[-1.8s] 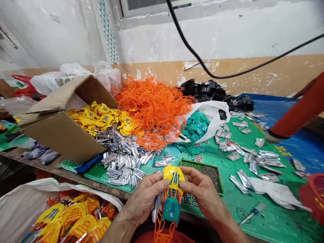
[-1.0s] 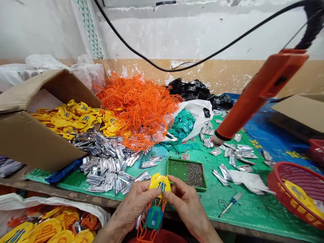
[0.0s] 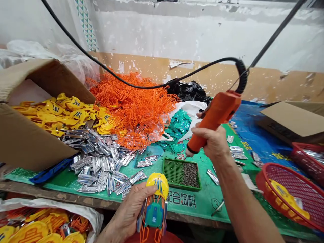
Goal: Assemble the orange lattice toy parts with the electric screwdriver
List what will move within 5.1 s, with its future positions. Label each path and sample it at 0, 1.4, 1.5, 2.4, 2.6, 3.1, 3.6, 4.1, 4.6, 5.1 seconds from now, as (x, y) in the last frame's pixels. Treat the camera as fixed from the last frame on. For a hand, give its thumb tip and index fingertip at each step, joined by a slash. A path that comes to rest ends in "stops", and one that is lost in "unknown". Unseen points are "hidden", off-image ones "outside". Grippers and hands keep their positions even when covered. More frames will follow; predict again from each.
orange electric screwdriver: (214, 120) (201, 132) (202, 132) (216, 151) (215, 151) (210, 153) (210, 154) (216, 156) (226, 163) (218, 134)
orange lattice toy with yellow cap: (154, 209) (156, 209) (156, 210) (157, 213) (158, 213) (158, 213) (157, 213) (158, 215) (157, 219) (156, 213)
left hand: (160, 186)/(161, 192) (163, 187)/(165, 193) (163, 187)/(165, 193) (163, 187)/(165, 194) (164, 187)/(166, 194) (165, 188)/(166, 193) (166, 188)/(167, 192) (167, 191)/(168, 196) (165, 192)/(166, 197) (161, 190)/(162, 194)
right hand: (193, 127)/(199, 118) (182, 139)/(186, 136) (182, 139)/(185, 136) (189, 160)/(198, 135) (185, 160)/(195, 136) (179, 163)/(189, 138) (180, 164)/(189, 140) (180, 165)/(189, 145) (180, 169)/(187, 148) (192, 138)/(198, 132)

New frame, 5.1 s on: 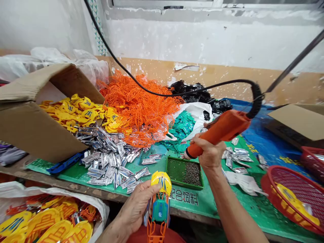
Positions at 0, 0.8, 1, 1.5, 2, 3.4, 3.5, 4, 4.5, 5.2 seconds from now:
orange electric screwdriver: (219, 132) (210, 134) (210, 134) (208, 133) (233, 147) (227, 158) (225, 157) (225, 148) (215, 148) (209, 148)
left hand: (165, 184)/(165, 189) (164, 183)/(164, 189) (163, 182)/(165, 187) (163, 181)/(165, 184) (162, 180)/(162, 182) (163, 180)/(163, 182) (162, 179)/(163, 182) (161, 179)/(162, 184) (161, 180)/(162, 188) (160, 181)/(162, 185)
right hand: (195, 137)/(201, 131) (188, 139)/(192, 140) (188, 139)/(192, 137) (187, 139)/(192, 139) (197, 160)/(204, 142) (181, 168)/(189, 149) (182, 167)/(190, 148) (191, 157)/(200, 139) (185, 157)/(193, 142) (183, 156)/(188, 151)

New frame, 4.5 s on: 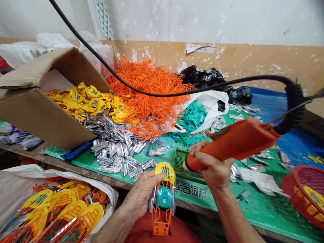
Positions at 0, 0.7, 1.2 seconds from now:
orange electric screwdriver: (234, 143) (227, 143) (260, 148)
right hand: (197, 151)/(206, 135) (194, 150)/(201, 145) (211, 160)/(224, 133)

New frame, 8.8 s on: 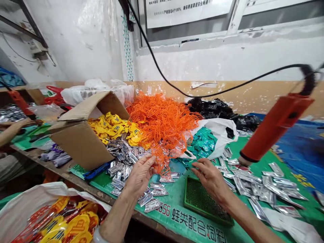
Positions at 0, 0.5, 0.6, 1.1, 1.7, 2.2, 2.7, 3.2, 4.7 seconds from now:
orange lattice frame: (159, 164) (168, 191) (168, 192) (171, 193) (171, 190) (171, 191) (172, 193) (171, 193) (182, 208)
teal plastic cover piece: (195, 167) (177, 187) (177, 188) (185, 188) (179, 194) (179, 195) (180, 198) (179, 197) (182, 204)
left hand: (155, 156)/(156, 159) (170, 182)/(172, 183) (168, 181)/(171, 183) (168, 183)/(173, 183) (174, 187)/(179, 184) (175, 188)/(178, 184) (177, 195)/(179, 188) (183, 199)/(182, 188) (186, 206)/(185, 195)
right hand: (193, 168)/(189, 166) (181, 196)/(169, 184) (180, 198)/(171, 183) (182, 197)/(179, 183) (179, 199)/(175, 187) (180, 202)/(173, 187) (180, 204)/(175, 192) (180, 203)/(177, 190) unknown

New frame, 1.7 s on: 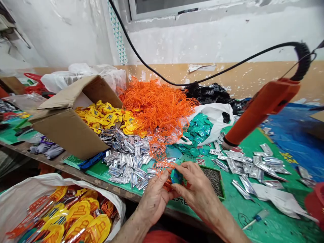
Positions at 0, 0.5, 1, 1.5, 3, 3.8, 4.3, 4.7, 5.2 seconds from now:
orange electric screwdriver: (259, 111) (259, 111) (259, 111) (259, 111) hidden (230, 130) (225, 134) stops
orange lattice frame: (167, 174) (167, 175) (168, 177) (168, 177) (178, 190) (176, 188) stops
teal plastic cover piece: (176, 177) (175, 178) (177, 181) (175, 180) (178, 186) stops
left hand: (170, 171)/(175, 168) (172, 172)/(174, 169) (173, 178)/(175, 172) (179, 181)/(178, 172) (182, 187)/(181, 178) stops

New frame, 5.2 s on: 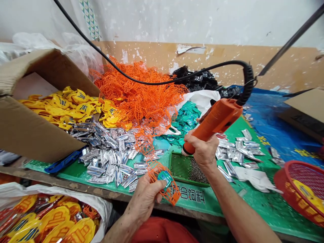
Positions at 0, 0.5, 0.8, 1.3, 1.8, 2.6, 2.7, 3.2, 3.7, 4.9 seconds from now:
orange electric screwdriver: (214, 124) (211, 124) (210, 124) (254, 125) (246, 146) (246, 149) (246, 152) (246, 144) (254, 147) (247, 154)
teal plastic cover piece: (165, 178) (165, 178) (166, 180) (168, 181) (167, 181) (168, 181) (167, 181) (168, 185) (168, 181) (169, 184)
left hand: (169, 181)/(168, 172) (170, 180)/(169, 172) (171, 182)/(170, 174) (172, 184)/(172, 177) (172, 185)/(169, 182) (174, 187)/(174, 178) (173, 187)/(174, 178) (169, 182)/(171, 182) (165, 177)/(168, 179) (166, 178)/(168, 180)
right hand: (186, 134)/(192, 129) (185, 135)/(189, 134) (185, 135)/(189, 135) (203, 143)/(212, 129) (189, 163)/(206, 132) (180, 167)/(195, 138) (179, 169)/(191, 145) (180, 168)/(190, 141) (193, 163)/(206, 142) (190, 168)/(198, 174)

